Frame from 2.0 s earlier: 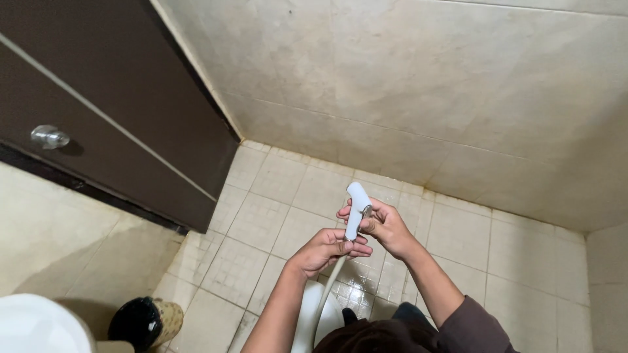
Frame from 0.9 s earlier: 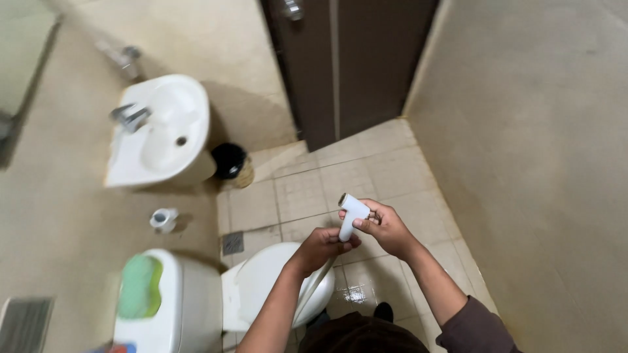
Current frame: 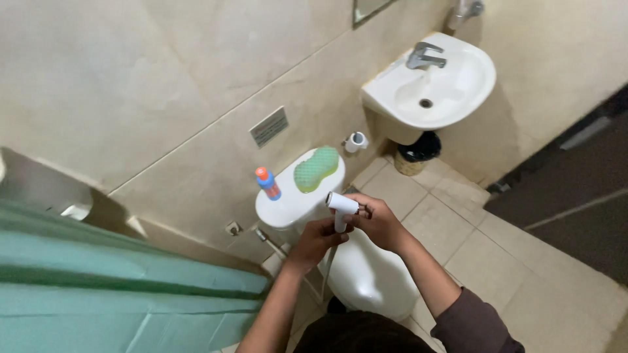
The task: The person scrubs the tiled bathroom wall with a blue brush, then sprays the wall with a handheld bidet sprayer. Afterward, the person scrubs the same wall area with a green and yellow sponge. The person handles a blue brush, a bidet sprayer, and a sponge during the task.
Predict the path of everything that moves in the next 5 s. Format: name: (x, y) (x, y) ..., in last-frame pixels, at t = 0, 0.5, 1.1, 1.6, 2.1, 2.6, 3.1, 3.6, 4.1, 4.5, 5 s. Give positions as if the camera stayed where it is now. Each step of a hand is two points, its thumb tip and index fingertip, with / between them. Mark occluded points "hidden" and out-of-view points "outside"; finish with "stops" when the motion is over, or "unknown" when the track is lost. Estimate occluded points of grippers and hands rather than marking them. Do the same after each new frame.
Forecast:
white handheld bidet sprayer: (341, 207) (248, 201) (148, 162) (175, 154) (201, 180) (204, 180) (203, 179) (205, 197) stops
green and yellow sponge: (316, 169) (316, 169) (316, 169) (316, 169) (316, 169) (316, 169) (316, 169) (316, 169) (316, 169) (316, 169) (293, 140)
left hand: (345, 237)/(350, 223) (244, 220)/(243, 208) (137, 165)/(130, 156) (157, 147)/(154, 144) (183, 171)/(177, 168) (188, 175)/(183, 172) (194, 178)/(183, 173) (240, 176)/(232, 168) (296, 154)/(274, 137) (298, 145)/(278, 131) (292, 143)/(281, 127)
right hand: (346, 219)/(336, 204) (229, 206)/(219, 192) (116, 156)/(106, 145) (152, 139)/(140, 131) (180, 167)/(171, 159) (184, 169)/(175, 160) (188, 173)/(181, 158) (233, 176)/(225, 163) (295, 149)/(295, 126) (298, 148)/(295, 124) (302, 143)/(294, 121)

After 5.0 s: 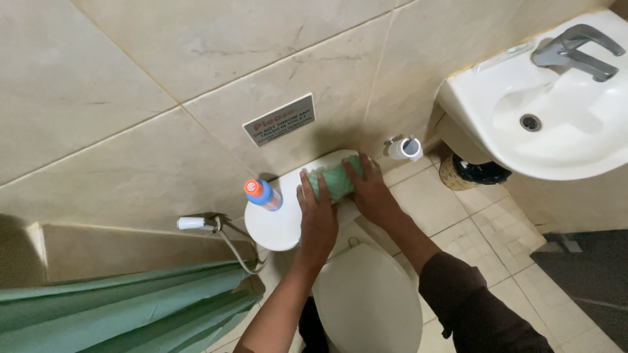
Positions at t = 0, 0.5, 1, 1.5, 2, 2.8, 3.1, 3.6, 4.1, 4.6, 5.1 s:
green and yellow sponge: (334, 181) (384, 181) (460, 224) outside outside outside hidden hidden hidden hidden hidden
left hand: (335, 205)/(320, 175) (389, 225)/(366, 177) (506, 351)/(487, 267) outside unknown
right hand: (350, 197)/(344, 161) (417, 219)/(431, 171) (527, 329)/outside outside unknown

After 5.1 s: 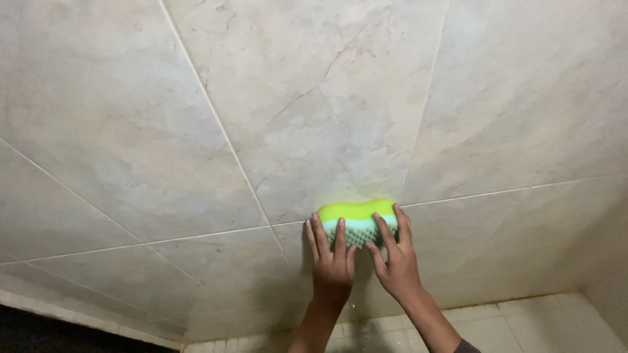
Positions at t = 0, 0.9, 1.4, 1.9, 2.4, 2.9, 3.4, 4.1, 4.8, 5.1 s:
green and yellow sponge: (358, 223) (254, 240) (273, 242) (340, 235) (359, 228) (322, 242) (254, 260) (277, 256) (343, 236) (341, 233)
left hand: (354, 246)/(341, 220) (251, 264)/(227, 241) (273, 266)/(253, 240) (335, 265)/(327, 236) (358, 258)/(350, 229) (319, 268)/(305, 240) (256, 286)/(232, 257) (282, 283)/(262, 253) (345, 264)/(333, 231) (331, 261)/(330, 235)
right hand: (370, 244)/(375, 215) (260, 260)/(254, 236) (285, 261)/(279, 239) (359, 252)/(355, 232) (376, 244)/(372, 220) (331, 258)/(328, 239) (264, 274)/(258, 256) (292, 274)/(280, 255) (370, 252)/(361, 231) (373, 253)/(361, 237)

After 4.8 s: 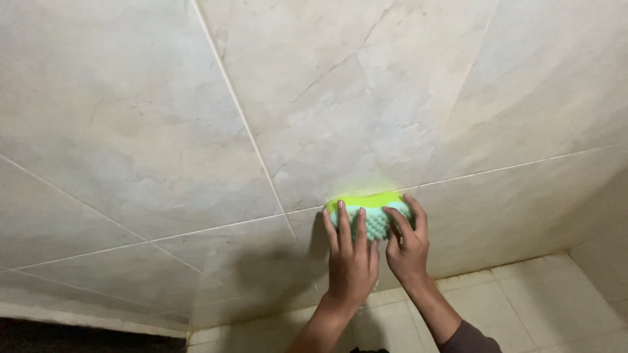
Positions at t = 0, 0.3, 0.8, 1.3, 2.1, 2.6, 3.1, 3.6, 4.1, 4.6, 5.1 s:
green and yellow sponge: (369, 215) (367, 213) (310, 233) (244, 249) (242, 248) (266, 242) (224, 256) (145, 285) (143, 282) (188, 266) (230, 255)
left hand: (374, 243)/(361, 210) (358, 242)/(357, 215) (291, 260)/(289, 234) (228, 277)/(215, 250) (233, 273)/(218, 246) (255, 267)/(246, 239) (210, 279)/(200, 252) (133, 304)/(119, 279) (133, 302)/(115, 277) (180, 291)/(167, 264) (225, 285)/(210, 255)
right hand: (397, 229)/(387, 208) (400, 230)/(388, 215) (335, 246)/(327, 236) (270, 263)/(257, 246) (267, 265)/(248, 246) (292, 255)/(277, 239) (247, 270)/(232, 251) (173, 298)/(150, 282) (172, 293)/(151, 279) (220, 278)/(205, 263) (260, 271)/(243, 245)

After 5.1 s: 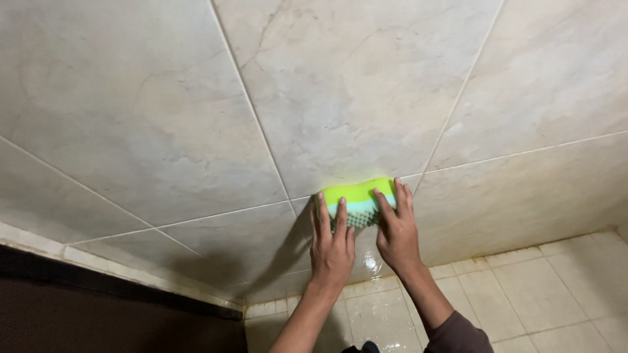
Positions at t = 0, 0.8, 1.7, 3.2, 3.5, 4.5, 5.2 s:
green and yellow sponge: (358, 201) (291, 227) (240, 235) (329, 220) (324, 225) (268, 240) (325, 229)
left hand: (351, 230)/(344, 199) (276, 249)/(268, 223) (232, 256)/(213, 232) (327, 253)/(316, 221) (322, 259)/(310, 224) (259, 259)/(240, 234) (317, 264)/(303, 229)
right hand: (384, 217)/(375, 190) (308, 239)/(299, 223) (258, 247)/(242, 233) (349, 232)/(344, 214) (342, 236)/(333, 218) (282, 254)/(270, 239) (342, 240)/(338, 225)

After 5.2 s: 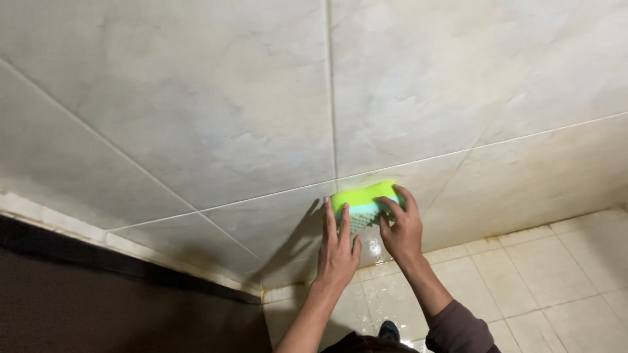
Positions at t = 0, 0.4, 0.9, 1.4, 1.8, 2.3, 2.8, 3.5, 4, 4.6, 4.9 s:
green and yellow sponge: (365, 203) (401, 197) (402, 181) (340, 194) (330, 202) (343, 233) (361, 229) (377, 224) (347, 233) (345, 214) (350, 201)
left hand: (358, 237)/(344, 203) (391, 233)/(383, 199) (400, 225)/(390, 188) (336, 230)/(313, 198) (322, 238)/(302, 207) (321, 249)/(321, 225) (347, 247)/(336, 218) (380, 252)/(363, 218) (341, 264)/(334, 228) (345, 240)/(338, 212) (346, 223)/(342, 202)
right hand: (382, 213)/(379, 198) (421, 206)/(418, 188) (424, 191)/(422, 172) (359, 204)/(353, 186) (357, 208)/(346, 191) (376, 241)/(367, 219) (387, 241)/(392, 212) (392, 250)/(395, 210) (367, 257)/(359, 220) (365, 230)/(361, 206) (371, 213)/(358, 197)

